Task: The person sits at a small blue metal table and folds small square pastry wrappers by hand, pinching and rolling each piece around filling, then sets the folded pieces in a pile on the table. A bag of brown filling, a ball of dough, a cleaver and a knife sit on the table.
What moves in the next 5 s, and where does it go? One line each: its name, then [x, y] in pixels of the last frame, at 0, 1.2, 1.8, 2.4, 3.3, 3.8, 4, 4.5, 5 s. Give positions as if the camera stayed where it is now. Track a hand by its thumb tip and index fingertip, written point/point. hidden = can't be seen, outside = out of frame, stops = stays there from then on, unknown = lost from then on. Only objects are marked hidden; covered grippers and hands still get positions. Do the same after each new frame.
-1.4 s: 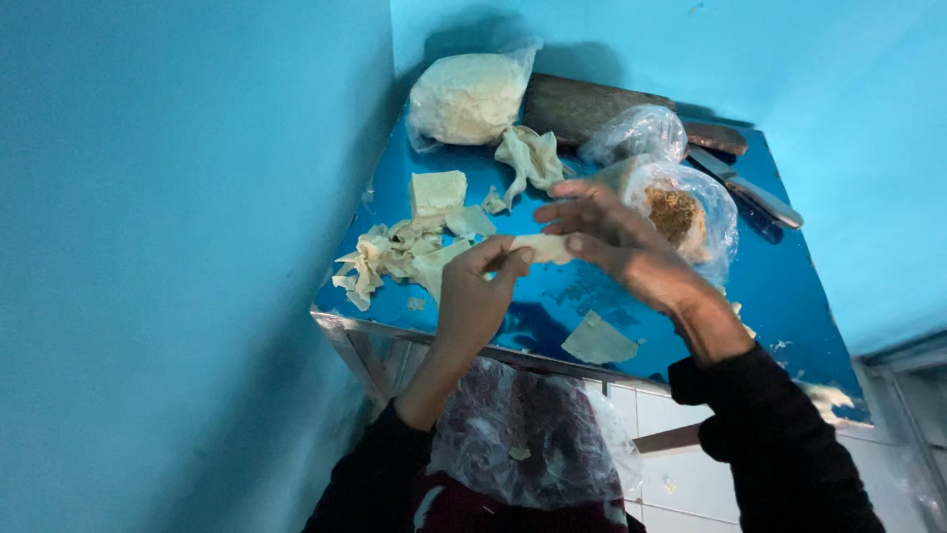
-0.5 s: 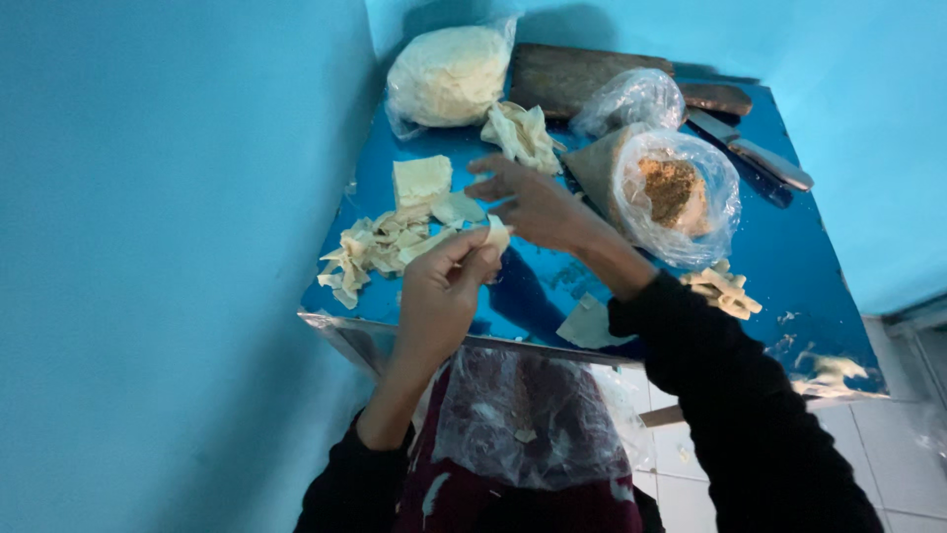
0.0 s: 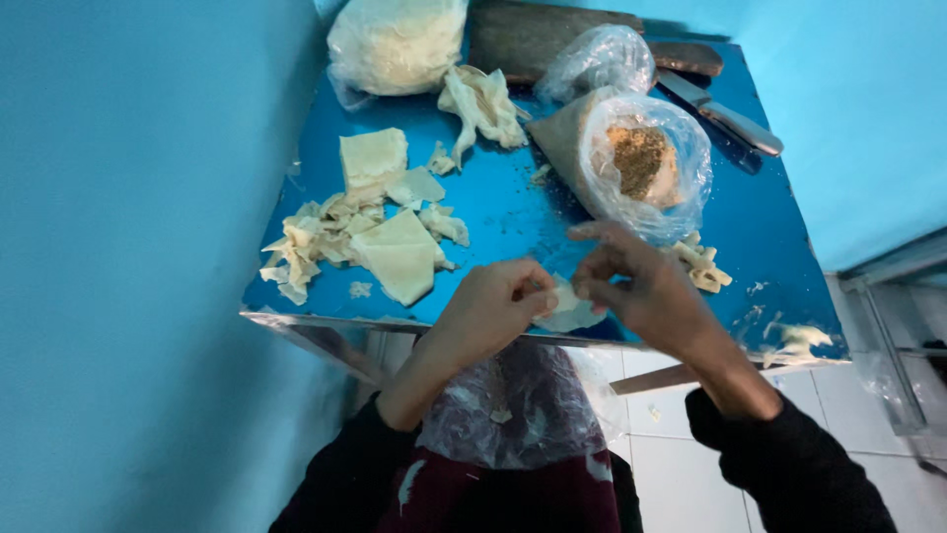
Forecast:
thin pale pastry wrapper: [568, 308] [571, 305] [551, 319] [569, 308] [565, 291] [558, 289] [559, 282] [555, 284] [557, 299]
left hand: [559, 298]/[552, 293] [539, 322]/[533, 312] [534, 317]/[522, 313] [545, 314]/[532, 310] [545, 320]/[551, 311] [545, 334]/[547, 317] [543, 316]/[546, 305] [536, 321]/[544, 303] [543, 343]/[540, 294]
right hand: [578, 286]/[570, 235] [609, 172]/[617, 145] [558, 311]/[564, 285] [616, 306]/[604, 272] [581, 331]/[570, 273] [583, 311]/[575, 267] [577, 303]/[568, 259] [573, 301]/[566, 260] [599, 339]/[572, 294]

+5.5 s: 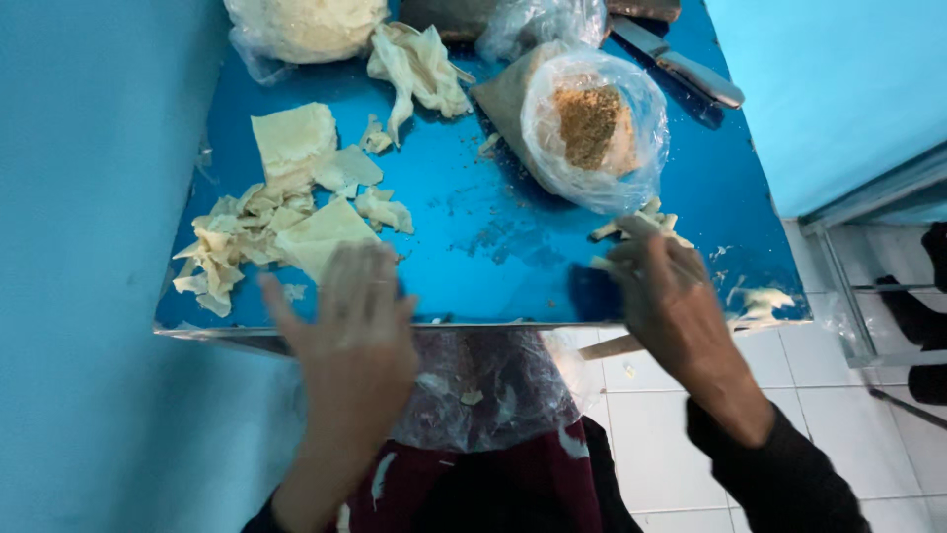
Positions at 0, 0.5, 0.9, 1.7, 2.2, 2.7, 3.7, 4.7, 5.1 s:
thin pale pastry wrapper: [607, 265] [635, 269] stops
thin pale pastry wrapper: hidden [347, 258] [337, 256] [508, 238] [485, 270] [491, 300] [524, 288] [544, 296] [543, 296]
left hand: [413, 297]/[385, 247] [323, 273]/[305, 232] [316, 274]/[297, 245] [452, 334]/[464, 307] [491, 310]/[502, 283] [486, 315]/[505, 311] [457, 295]/[461, 260] [499, 337]/[526, 311] [499, 339]/[521, 311]
right hand: [605, 268]/[614, 223] [371, 285]/[353, 231] [358, 278]/[348, 225] [513, 208]/[511, 182] [516, 295]/[528, 260] [523, 315]/[537, 282] [548, 303]/[547, 279] [615, 328]/[591, 280] [580, 291]/[558, 263]

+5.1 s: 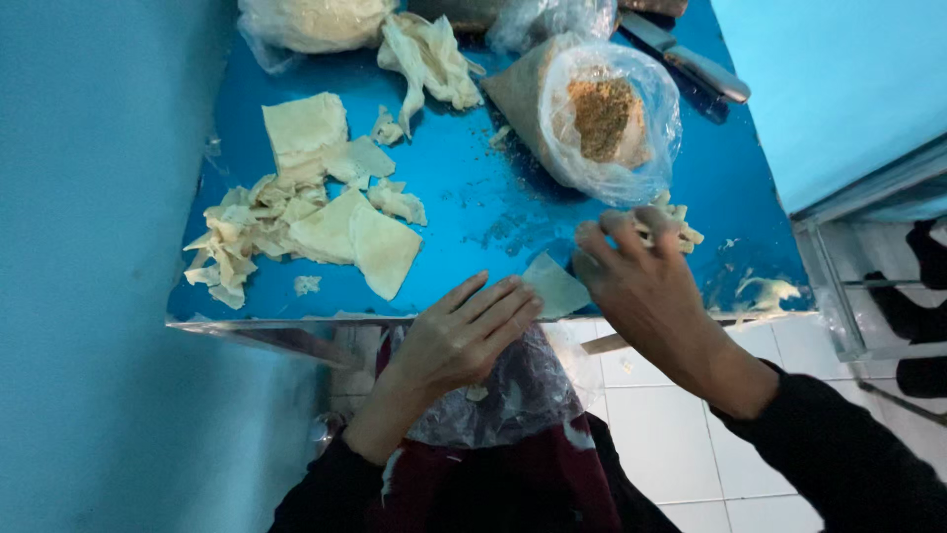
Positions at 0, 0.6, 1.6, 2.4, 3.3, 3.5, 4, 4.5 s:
thin pale pastry wrapper: [553, 289] [552, 287] [518, 300] [549, 286] [550, 281] [547, 279] [546, 270] [547, 269]
left hand: [509, 332]/[532, 304] [503, 322]/[523, 303] [516, 312]/[498, 296] [524, 297]/[514, 290] [531, 319]/[542, 293] [540, 319]/[544, 295] [534, 286]/[533, 278] [526, 311]/[531, 292]
right hand: [590, 283]/[569, 255] [622, 121]/[615, 89] [533, 298]/[540, 274] [597, 284]/[583, 250] [583, 287]/[571, 235] [568, 292]/[559, 239] [560, 290]/[539, 225] [566, 293]/[558, 243]

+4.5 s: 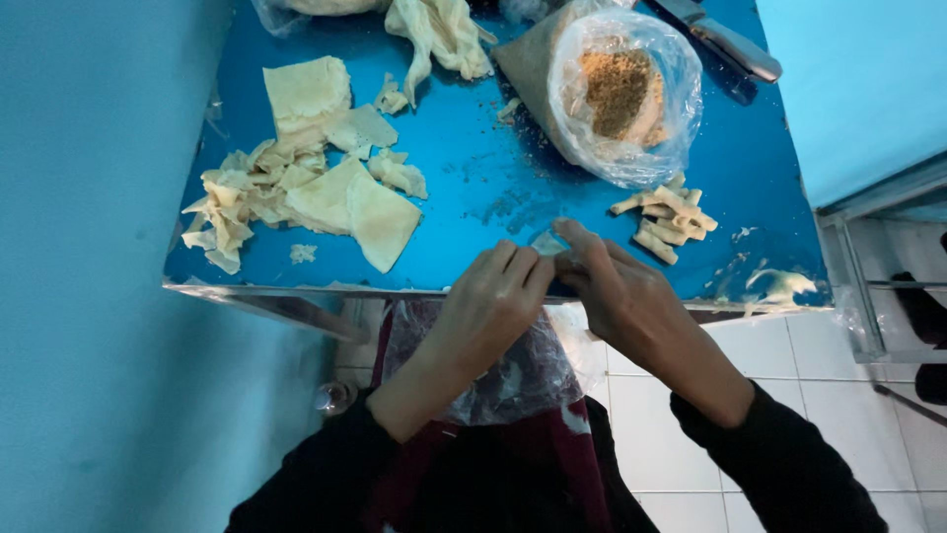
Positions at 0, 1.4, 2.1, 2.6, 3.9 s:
layered square pastry wrapper: [383, 225] [383, 225] [374, 212] [431, 235] [463, 241]
left hand: [527, 293]/[534, 274] [496, 260]/[459, 196] [358, 223]/[352, 198] [431, 225]/[430, 217] [435, 227]/[431, 211]
right hand: [569, 276]/[562, 223] [568, 271]/[556, 200] [395, 241]/[398, 173] [451, 236]/[469, 180] [568, 260]/[566, 220]

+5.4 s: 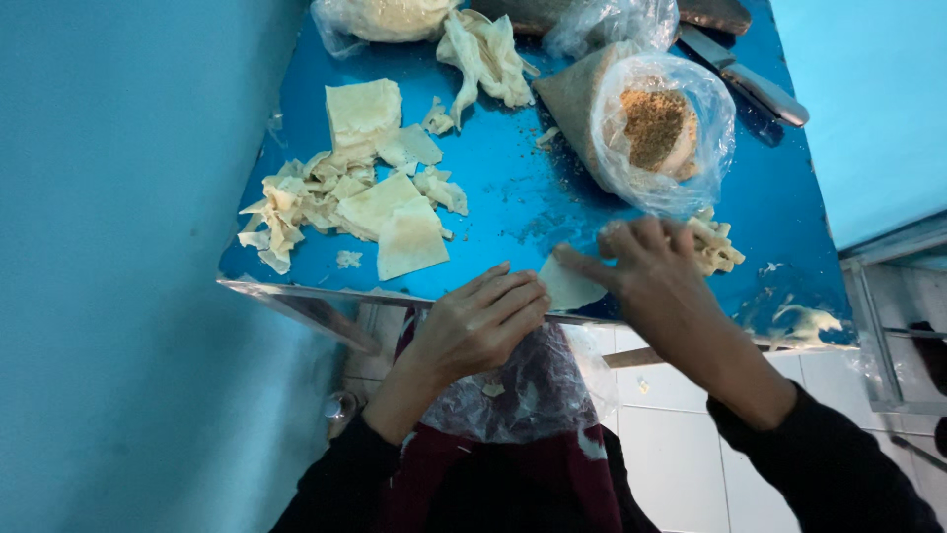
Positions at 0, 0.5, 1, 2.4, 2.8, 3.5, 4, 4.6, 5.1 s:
thin pale pastry wrapper: [570, 283] [574, 281] [574, 285] [572, 283] [575, 280] [569, 276] [568, 271] [565, 272] [558, 263]
left hand: [537, 321]/[544, 299] [525, 317]/[561, 295] [523, 318]/[551, 296] [543, 295]/[535, 290] [558, 316]/[560, 294] [544, 285]/[554, 264] [550, 272]/[552, 267] [541, 283]/[543, 272] [570, 298]/[545, 231]
right hand: [620, 270]/[566, 245] [648, 287]/[604, 270] [621, 127]/[633, 98] [615, 288]/[614, 229] [625, 294]/[607, 229] [574, 284]/[561, 208] [584, 270]/[577, 202] [587, 275]/[576, 222] [599, 311]/[576, 245]

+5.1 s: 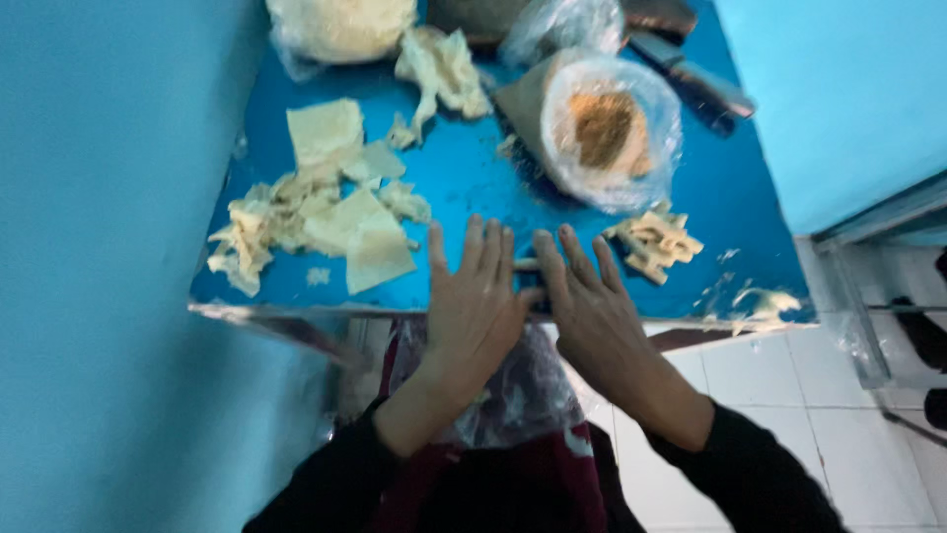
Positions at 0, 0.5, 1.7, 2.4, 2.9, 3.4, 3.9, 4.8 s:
thin pale pastry wrapper: [527, 265] [662, 224] hidden hidden hidden hidden hidden hidden
layered square pastry wrapper: [379, 255] [387, 250] [481, 277] [446, 260] [421, 248] stops
thin pale pastry wrapper: hidden hidden hidden [663, 221] [551, 272] stops
left hand: [541, 298]/[511, 235] [382, 265]/[359, 237] [469, 274]/[469, 247] [380, 229]/[358, 230] [525, 309]/[521, 287] [525, 326]/[520, 291] [531, 323]/[531, 292] [517, 285]/[510, 264]
right hand: [571, 308]/[541, 246] [683, 236]/[674, 191] [498, 274]/[507, 225] [683, 208]/[732, 159] [673, 281]/[678, 234] [785, 351]/[737, 296] [590, 273]/[550, 237] [591, 145]/[593, 98]

